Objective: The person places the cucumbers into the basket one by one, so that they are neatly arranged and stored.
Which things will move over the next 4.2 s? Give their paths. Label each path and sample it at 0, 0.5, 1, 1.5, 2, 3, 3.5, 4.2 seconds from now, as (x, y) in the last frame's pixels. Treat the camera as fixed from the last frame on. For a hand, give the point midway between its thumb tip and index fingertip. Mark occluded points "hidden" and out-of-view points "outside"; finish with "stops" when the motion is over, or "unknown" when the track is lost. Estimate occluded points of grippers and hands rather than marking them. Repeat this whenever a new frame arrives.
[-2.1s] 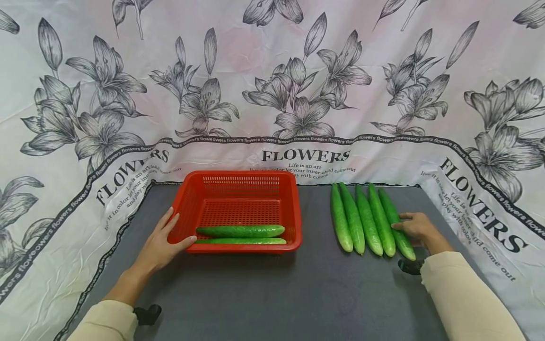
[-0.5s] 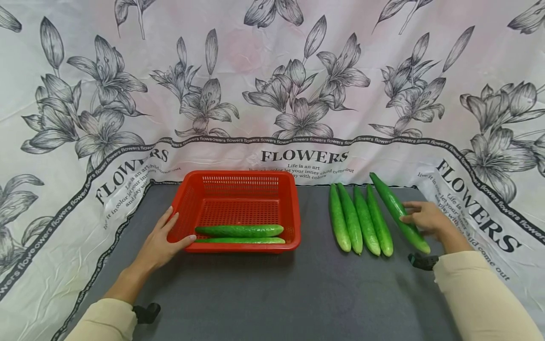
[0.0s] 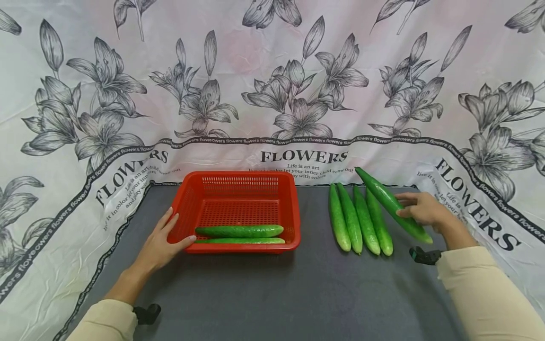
green cucumber: (393, 205) (384, 194) (369, 186) (344, 176) (315, 169) (252, 180) (241, 189) (235, 207)
right hand: (397, 204) (390, 194) (380, 187) (358, 177) (332, 172) (268, 181) (255, 189) (248, 205)

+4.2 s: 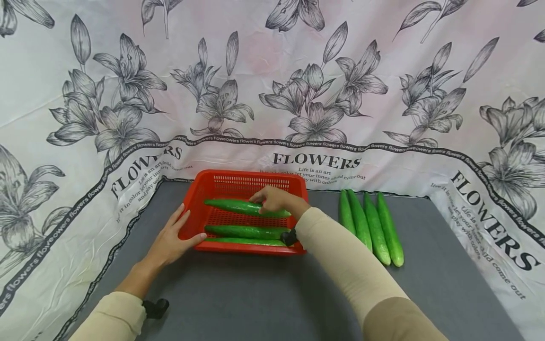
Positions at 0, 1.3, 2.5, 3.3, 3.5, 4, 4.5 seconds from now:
green cucumber: (247, 207) (251, 221) stops
right hand: (259, 206) (259, 213) (320, 187) (373, 194) (383, 195) (394, 206) (397, 214)

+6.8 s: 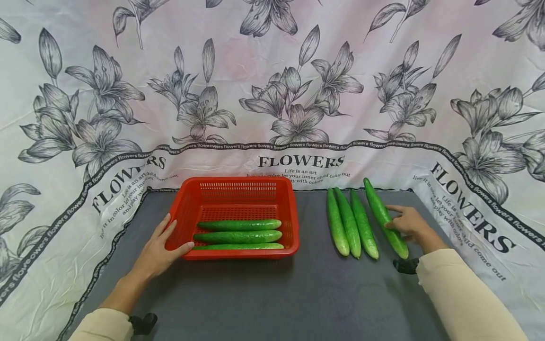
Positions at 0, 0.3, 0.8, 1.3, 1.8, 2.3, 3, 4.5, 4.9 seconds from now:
green cucumber: (384, 218) (384, 214) (380, 207) (372, 200) (356, 192) (333, 186) (288, 179) (237, 201) (235, 208)
right hand: (388, 216) (387, 211) (385, 206) (378, 201) (365, 193) (344, 186) (304, 180) (252, 201) (250, 207)

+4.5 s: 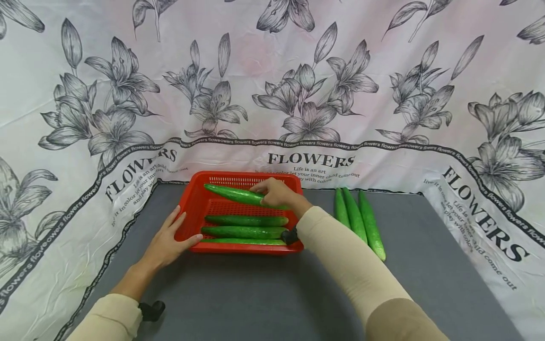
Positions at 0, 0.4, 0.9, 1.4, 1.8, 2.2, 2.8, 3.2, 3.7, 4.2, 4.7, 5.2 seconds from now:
green cucumber: (246, 197) (244, 204) (245, 208) (246, 208) (246, 210) (251, 204) stops
right hand: (261, 197) (259, 203) (259, 206) (260, 206) (259, 204) (253, 195) (266, 179) (286, 176) (320, 177) (350, 179) (371, 188) (379, 198)

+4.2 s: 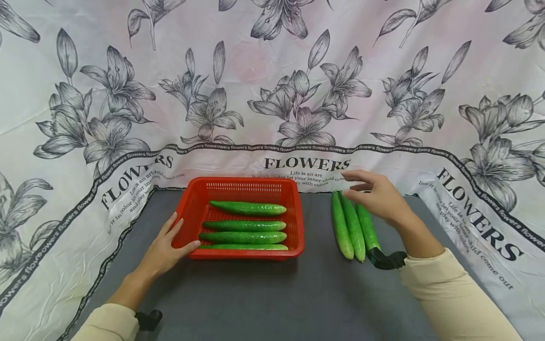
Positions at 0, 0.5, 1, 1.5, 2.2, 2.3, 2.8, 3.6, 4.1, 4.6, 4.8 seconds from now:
green cucumber: (368, 228) (368, 228) (368, 228) (368, 228) (368, 228) (368, 228) (373, 230) (372, 231) (380, 227) (375, 223) (366, 223)
right hand: (345, 182) (366, 191) (375, 200) (377, 209) (373, 219) (373, 219) (371, 222) (373, 224) (378, 217) (375, 208) (372, 205)

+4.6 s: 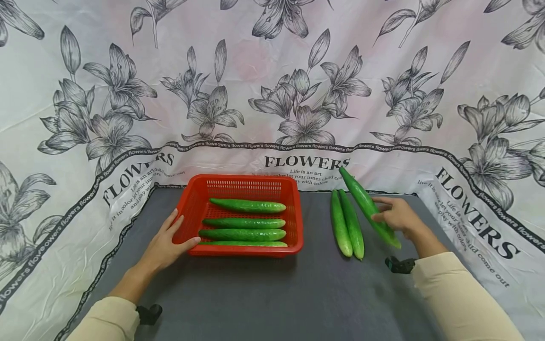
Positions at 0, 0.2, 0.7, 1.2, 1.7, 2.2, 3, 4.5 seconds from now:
green cucumber: (369, 207) (366, 204) (350, 194) (331, 187) (309, 180) (280, 176) (245, 185) (242, 203)
right hand: (374, 207) (371, 203) (360, 197) (346, 190) (324, 184) (296, 179) (261, 187) (254, 209)

